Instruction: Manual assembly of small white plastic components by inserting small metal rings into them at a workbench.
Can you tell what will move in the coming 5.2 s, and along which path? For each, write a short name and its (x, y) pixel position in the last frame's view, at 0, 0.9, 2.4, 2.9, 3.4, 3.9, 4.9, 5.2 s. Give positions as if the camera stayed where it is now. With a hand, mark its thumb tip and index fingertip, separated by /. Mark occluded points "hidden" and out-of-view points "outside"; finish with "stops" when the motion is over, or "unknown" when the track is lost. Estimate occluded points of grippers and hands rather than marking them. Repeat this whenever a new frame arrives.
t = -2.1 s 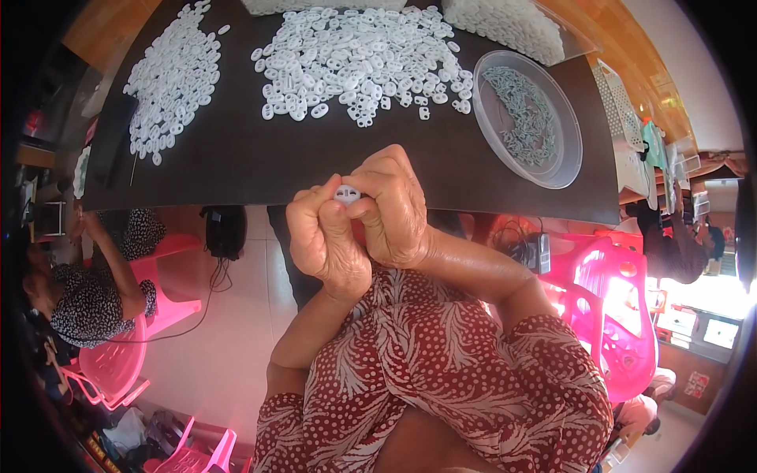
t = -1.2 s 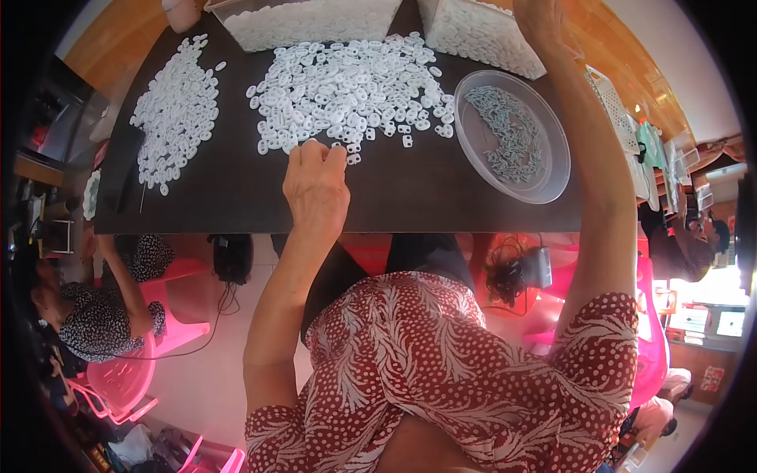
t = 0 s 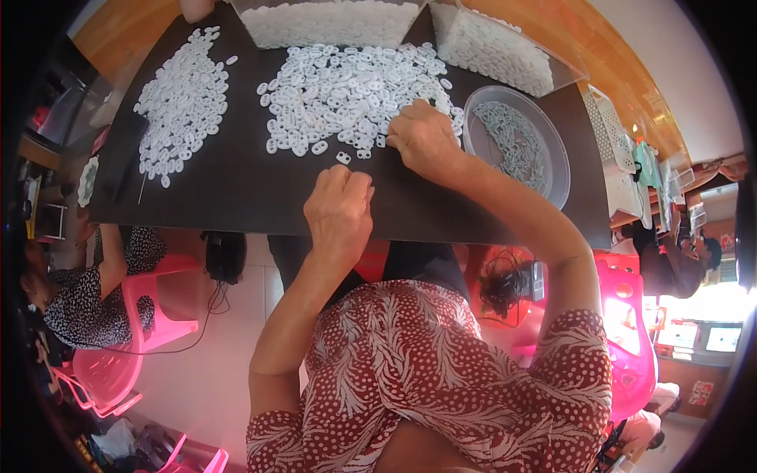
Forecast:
white two-hole plastic insert: hidden (345, 193) (343, 200) (318, 197) (307, 199) (296, 189) (314, 196) (321, 201)
small metal spring: hidden hidden (350, 197) (330, 193) (318, 194) (308, 183) (323, 189) (330, 193)
white oval plastic shell: (319, 148) (319, 148) (319, 148) (319, 148) (318, 151) (323, 185) (337, 189) (341, 185)
left hand: (366, 189)/(366, 185) (345, 192)/(346, 189) (345, 199)/(345, 194) (321, 196)/(322, 192) (308, 199)/(309, 194) (298, 190)/(298, 183) (314, 198)/(313, 188) (322, 202)/(320, 191)
right hand: (392, 139)/(398, 137) (373, 191)/(370, 181) (358, 197)/(356, 185) (343, 166)/(340, 155) (336, 150)/(331, 148) (329, 187)/(327, 175) (343, 186)/(337, 178) (347, 179)/(339, 175)

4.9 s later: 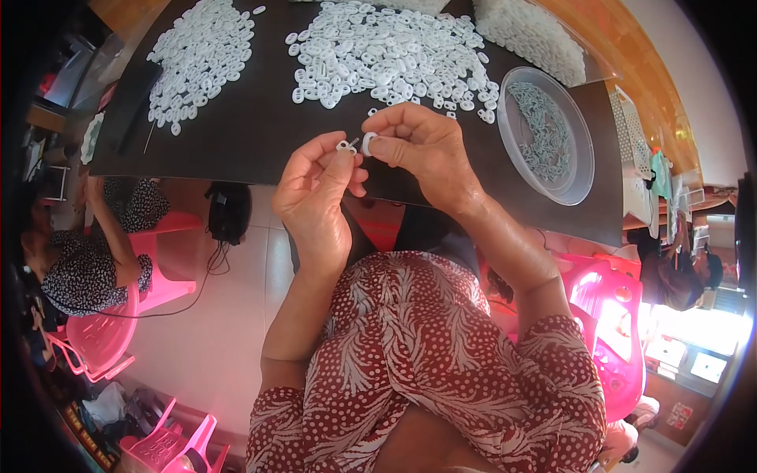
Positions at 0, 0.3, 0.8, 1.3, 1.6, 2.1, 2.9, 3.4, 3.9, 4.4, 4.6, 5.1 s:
white two-hole plastic insert: (345, 148) (352, 153) (354, 156) (360, 154) (363, 154) (357, 155) (365, 166) (361, 177) (360, 182) (367, 181) (366, 186) (442, 104)
white oval plastic shell: (369, 144) (374, 140) (370, 144) (367, 147) (366, 151) (360, 151) (364, 158) (360, 168) (360, 172) (368, 176) (367, 182) (445, 101)
left hand: (343, 151)/(342, 141) (351, 156)/(349, 145) (356, 160)/(352, 149) (360, 158)/(356, 147) (363, 159)/(358, 139) (353, 155)/(352, 139) (353, 164)/(355, 146) (343, 177)/(347, 158) (340, 185)/(347, 163) (347, 189)/(354, 170) (348, 194)/(355, 176) (362, 139)/(366, 121)
right hand: (375, 142)/(369, 133) (381, 135)/(371, 129) (377, 139)/(366, 132) (378, 146)/(373, 136) (378, 148)/(371, 141) (370, 172)/(362, 144) (372, 180)/(372, 148) (369, 185)/(369, 154) (358, 194)/(367, 161) (365, 182)/(373, 163) (363, 188)/(372, 169) (446, 110)/(452, 99)

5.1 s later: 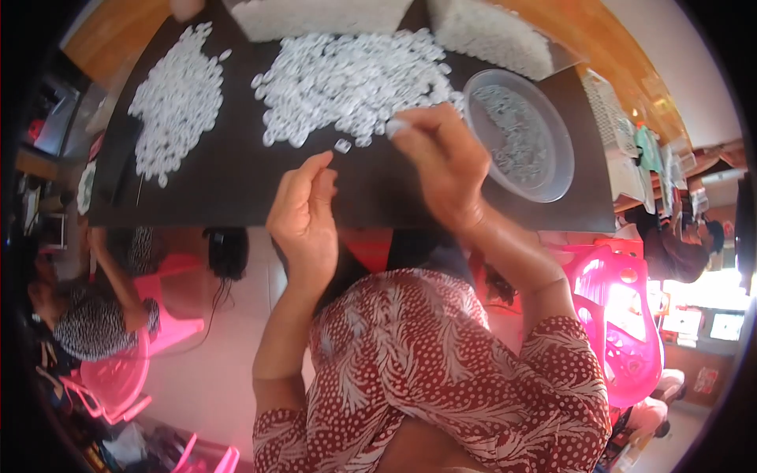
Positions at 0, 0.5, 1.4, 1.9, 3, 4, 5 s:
white two-hole plastic insert: (343, 145) (350, 159) (365, 189) (377, 197) (364, 180) (362, 197) (325, 187)
small metal spring: hidden hidden hidden hidden (413, 164) (369, 192) (335, 185)
left hand: (328, 175)/(328, 158) (337, 155)/(338, 154) (358, 183)/(360, 185) (368, 188)/(369, 192) (362, 181)/(367, 178) (363, 197)/(367, 197) (322, 187)/(328, 185)
right hand: (401, 134)/(404, 122) outside (481, 110)/(478, 107) (469, 118)/(468, 116) (425, 170)/(420, 156) (374, 195)/(370, 183) (352, 128)/(352, 126)

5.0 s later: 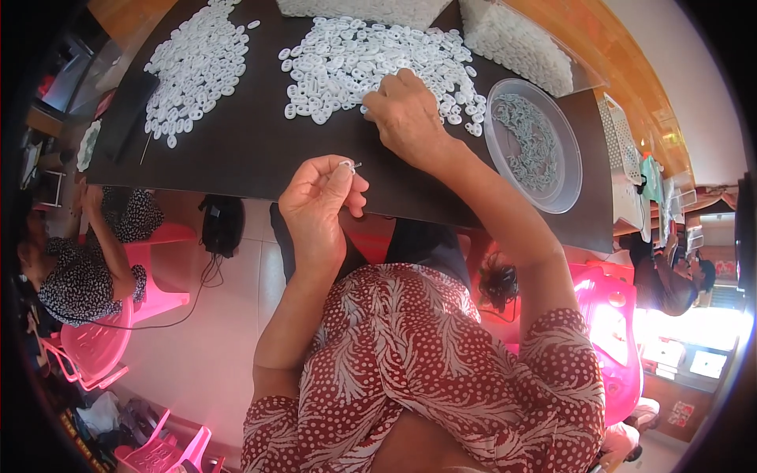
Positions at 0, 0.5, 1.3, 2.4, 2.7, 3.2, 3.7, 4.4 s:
white oval plastic shell: hidden (361, 123) (360, 151) (377, 159) (375, 157) (369, 159) (367, 161) (363, 169)
left hand: (345, 165)/(350, 164) (341, 163)/(346, 163) (336, 159)/(340, 158) (335, 165)/(339, 161) (344, 169)/(344, 163) (355, 174)/(351, 160) stops
right hand: (379, 112)/(380, 111) (373, 120)/(370, 112) (370, 152)/(366, 144) (382, 164)/(381, 153) (387, 158)/(380, 149) (379, 160)/(375, 151) (376, 165)/(373, 154) (373, 179)/(372, 165)

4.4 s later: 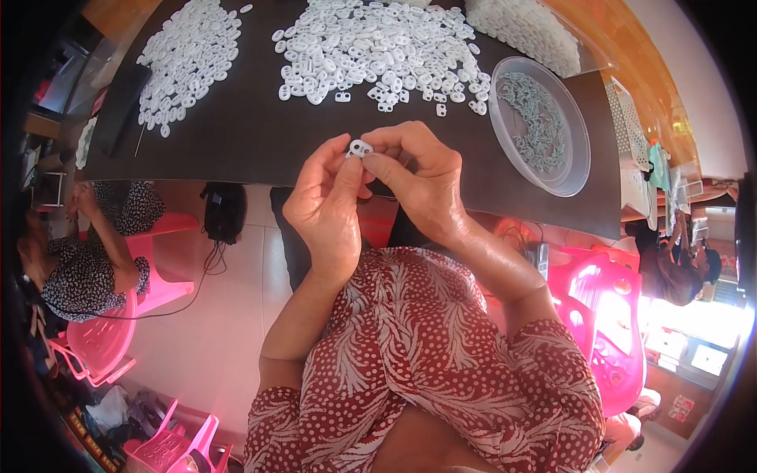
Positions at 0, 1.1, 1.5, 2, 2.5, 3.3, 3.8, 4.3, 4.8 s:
white two-hole plastic insert: (354, 154) (387, 163) (406, 172) (414, 185) (423, 191) (441, 178) (483, 161) (497, 156) (454, 137)
white oval plastic shell: (361, 148) (389, 153) (407, 162) (417, 176) (424, 182) (441, 167) (483, 151) (499, 150) (455, 135)
left hand: (355, 159)/(348, 137) (372, 160)/(376, 143) (389, 171)/(393, 150) (408, 188)/(404, 157) (413, 196)/(409, 166) (429, 178)/(426, 144) (473, 161)/(468, 132) (487, 158)/(486, 132) (438, 141)/(440, 117)
right hand: (371, 158)/(370, 143) (397, 169)/(402, 144) (412, 176)/(421, 152) (421, 191)/(432, 164) (427, 195)/(440, 168) (440, 184)/(457, 149) (477, 165)/(498, 141) (493, 156)/(510, 139) (449, 139)/(469, 123)

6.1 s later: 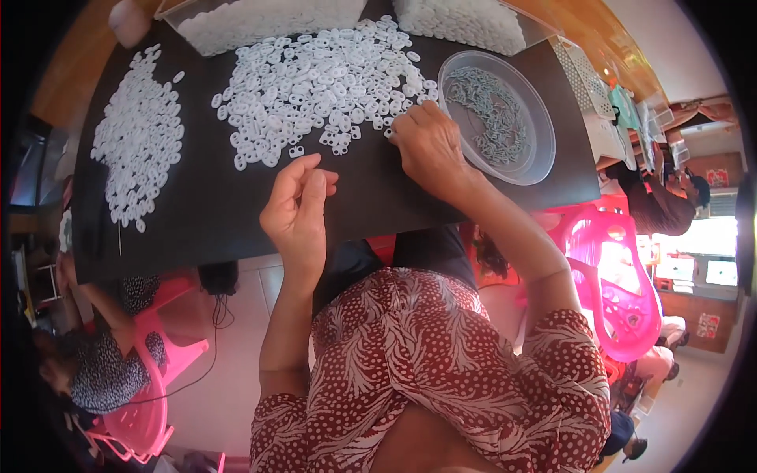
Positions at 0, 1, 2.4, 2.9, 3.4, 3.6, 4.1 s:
white two-hole plastic insert: (389, 134) (359, 186) hidden (379, 186) (374, 191) (372, 190) (367, 189)
small metal spring: hidden hidden (458, 102) (401, 172) (381, 189) stops
left hand: (319, 171)/(317, 156) (361, 188)/(357, 178) unknown
right hand: (395, 135)/(405, 137) (440, 136)/(439, 128) (468, 109)/(466, 103) (413, 173)/(406, 166) (391, 190)/(386, 179) (393, 186)/(385, 170) (386, 189)/(378, 171)

